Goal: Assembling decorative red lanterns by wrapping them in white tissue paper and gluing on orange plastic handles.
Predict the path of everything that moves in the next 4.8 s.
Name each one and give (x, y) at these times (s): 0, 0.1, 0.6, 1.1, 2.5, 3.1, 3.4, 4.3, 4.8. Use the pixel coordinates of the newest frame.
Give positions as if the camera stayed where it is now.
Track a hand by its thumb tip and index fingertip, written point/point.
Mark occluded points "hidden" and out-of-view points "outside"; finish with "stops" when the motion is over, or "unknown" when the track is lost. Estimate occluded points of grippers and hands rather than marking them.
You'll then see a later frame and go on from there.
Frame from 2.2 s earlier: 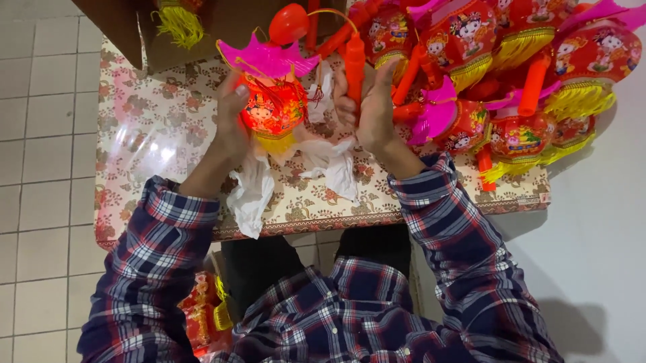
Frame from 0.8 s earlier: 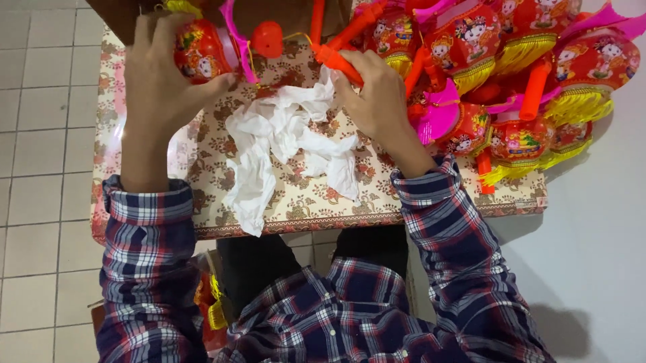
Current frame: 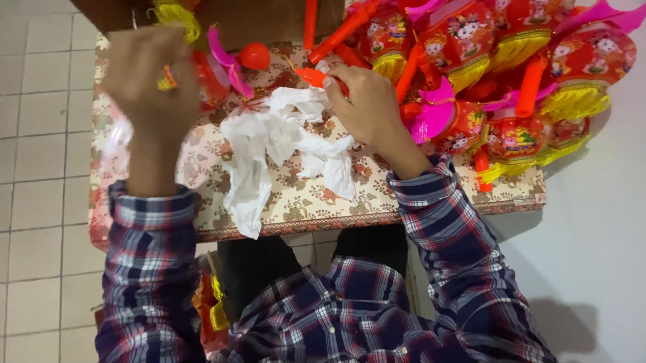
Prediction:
orange plastic handle tube: (321, 81) (319, 82) (315, 91) (305, 93) (308, 92) (317, 97) stops
blue and white battery: hidden hidden hidden hidden hidden hidden hidden (302, 91) (320, 83)
left hand: (196, 37)/(197, 33) (275, 80)/(262, 50) (295, 77)/(298, 79) (287, 74)/(293, 77) (293, 79)/(294, 74) (296, 86)/(296, 78) (300, 90)/(293, 77) (298, 88)/(280, 84) (309, 112)/(299, 99)
right hand: (329, 78)/(328, 78) (326, 82)/(327, 86) (316, 95)/(315, 82) (314, 87)/(315, 98) (308, 95)/(305, 75) (308, 103)/(309, 75) (308, 100)/(305, 80) (303, 105)/(311, 80) (313, 93)/(315, 75)

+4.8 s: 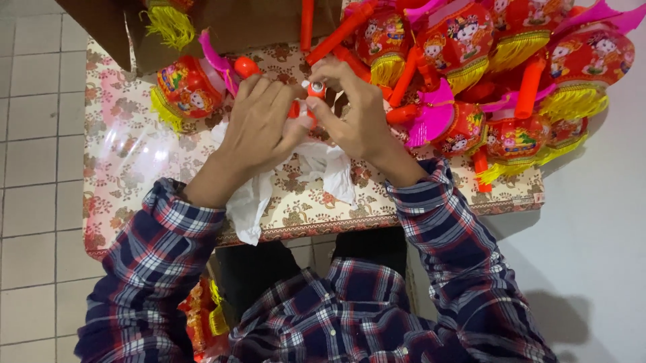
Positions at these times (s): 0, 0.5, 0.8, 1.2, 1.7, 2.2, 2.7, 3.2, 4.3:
orange plastic handle tube: (314, 103) (303, 97) (301, 93) (311, 103) (319, 115) (302, 93) (291, 90) (297, 95) (318, 109)
blue and white battery: (317, 88) (361, 74) hidden hidden hidden (364, 115) stops
blue and white battery: hidden hidden hidden hidden hidden (365, 100) (365, 100) (365, 100) (389, 147)
left hand: (306, 117)/(296, 103) (307, 110)/(289, 100) (309, 107)/(287, 99) (311, 119)/(291, 110) (317, 117)/(294, 95) (295, 105)/(267, 79) (276, 106)/(266, 85) (285, 108)/(272, 89) (307, 117)/(286, 98)
right hand: (311, 97)/(312, 79) (366, 68)/(380, 61) (371, 117)/(369, 115) (358, 132)/(356, 106) (344, 113)/(331, 110) (380, 91)/(374, 88) (369, 118)/(383, 110) (353, 127)/(374, 118) (371, 162)/(381, 154)

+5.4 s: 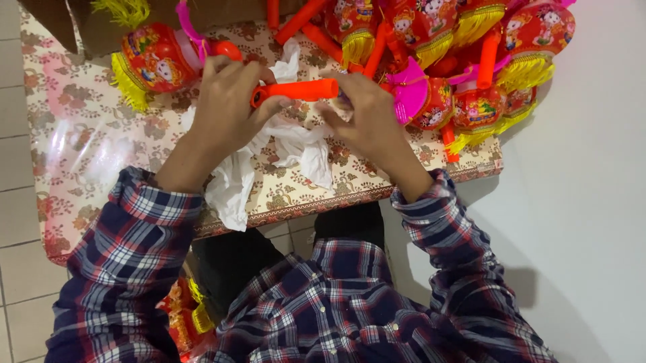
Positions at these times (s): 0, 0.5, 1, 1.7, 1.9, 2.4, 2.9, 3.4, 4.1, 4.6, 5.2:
orange plastic handle tube: (301, 91) (291, 22) (298, 45) (300, 61) (301, 61) (296, 34) (299, 30) (299, 37) (296, 43) (292, 52) (300, 76)
left hand: (290, 100)/(266, 83) (272, 91)/(253, 70) (271, 86)/(257, 62) (278, 91)/(266, 78) (277, 89)/(263, 72) (261, 66)/(246, 53) (259, 65)/(240, 50) (263, 69)/(244, 55) (261, 64)/(248, 49) (264, 74)/(250, 53) (266, 81)/(265, 82)
right hand: (324, 106)/(322, 78) (314, 52)/(284, 40) (293, 76)/(285, 55) (301, 66)/(299, 70) (296, 74)/(299, 71) (325, 50)/(328, 35) (340, 35)/(329, 31) (337, 34)/(332, 64) (320, 46)/(316, 76) (303, 59)/(307, 98) (289, 77)/(278, 97)

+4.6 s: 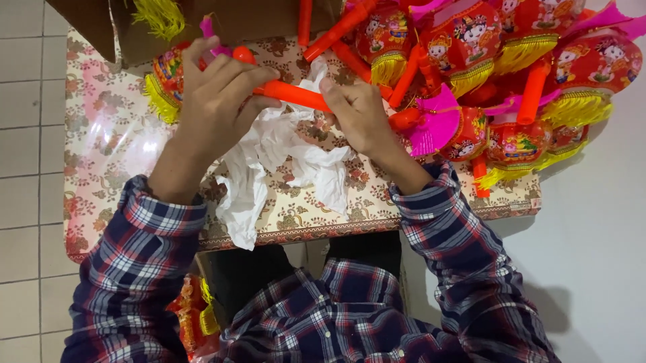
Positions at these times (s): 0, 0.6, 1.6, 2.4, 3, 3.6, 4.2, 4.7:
red lantern with pink top and yellow tassel: (176, 74) (176, 74) (205, 55) (209, 53) (223, 67) (234, 74) (257, 92) (259, 95)
orange plastic handle tube: (301, 97) (310, 119) (311, 77) (262, 118) (262, 118) (262, 118) (262, 118) hidden
crumpled white tissue paper: (280, 147) (280, 147) (280, 147) (258, 163) (267, 145) (291, 169) (309, 115) (287, 108)
left hand: (284, 98)/(273, 75) (287, 103)/(286, 105) (173, 26)/(189, 46) (162, 28)/(166, 21) (189, 34)/(222, 48) (203, 42)/(216, 71) (248, 71)/(251, 57) (255, 77)/(256, 43)
right hand: (327, 84)/(329, 122) (312, 99)/(300, 117) (311, 97)/(300, 58) (282, 143)/(260, 120) (287, 140)/(281, 102) (302, 164)/(292, 155) (318, 94)/(330, 86) (290, 79)/(304, 75)

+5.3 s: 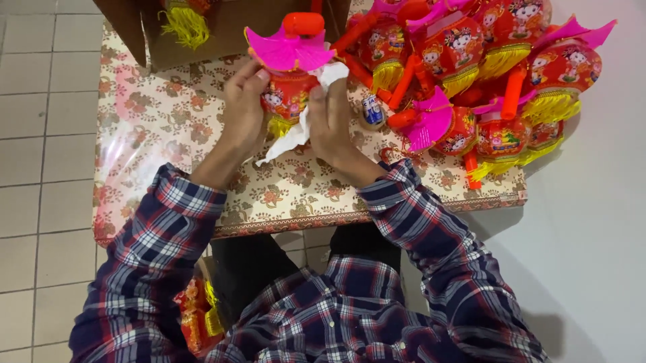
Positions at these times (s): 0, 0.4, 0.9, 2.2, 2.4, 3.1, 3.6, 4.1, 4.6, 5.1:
red lantern with pink top and yellow tassel: (289, 89) (300, 99) (294, 102) (190, 85) (204, 65) (527, 71) (497, 78) (488, 90) (494, 88) (486, 85)
orange plastic handle tube: hidden hidden hidden (270, 104) (281, 79) (590, 104) (536, 100) (523, 126) (510, 116) (525, 117)
crumpled white tissue paper: (308, 116) (332, 117) (327, 118) stops
left hand: (266, 71)/(281, 56) (271, 77)/(292, 63) (266, 75)/(284, 93) (209, 56)/(249, 50) (201, 47)/(247, 36) (570, 76)/(556, 20) (525, 93)/(493, 54) (515, 101)/(485, 35) (516, 99)/(496, 49) (502, 114)/(481, 44)
right hand: (315, 87)/(311, 80) (336, 79)/(325, 76) (313, 102)/(329, 82) (272, 108)/(267, 94) (280, 88)/(275, 77) (608, 78)/(623, 75) (545, 87)/(573, 69) (545, 102)/(556, 86) (535, 101)/(544, 89) (558, 107)/(555, 105)

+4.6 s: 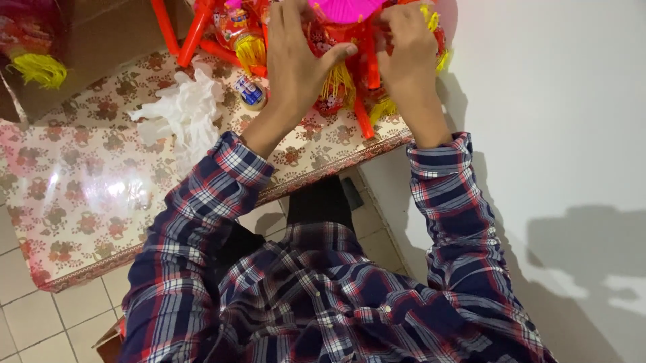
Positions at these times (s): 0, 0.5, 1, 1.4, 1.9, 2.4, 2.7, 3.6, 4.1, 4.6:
red lantern with pink top and yellow tassel: (25, 32) (25, 32) (25, 32) (25, 32) (11, 37) (40, 105) (22, 179) (17, 154) (26, 157) (26, 157)
orange plastic handle tube: hidden hidden hidden hidden hidden outside (81, 115) (131, 120) (152, 108) (148, 103)
left hand: (356, 40)/outside (352, 59)/outside (173, 56)/(167, 76) (54, 69)/(50, 73) (44, 56)/outside (29, 132)/outside outside outside (158, 124)/(117, 97) (145, 116)/(124, 112)
right hand: (383, 34)/(381, 21) (378, 42)/(376, 39) (186, 60)/(202, 65) (102, 91)/(107, 71) (113, 98)/(124, 88) (131, 88)/(137, 78) (131, 125)/(81, 92) (140, 117)/(134, 102) (162, 95)/(192, 107) (147, 107)/(152, 92)

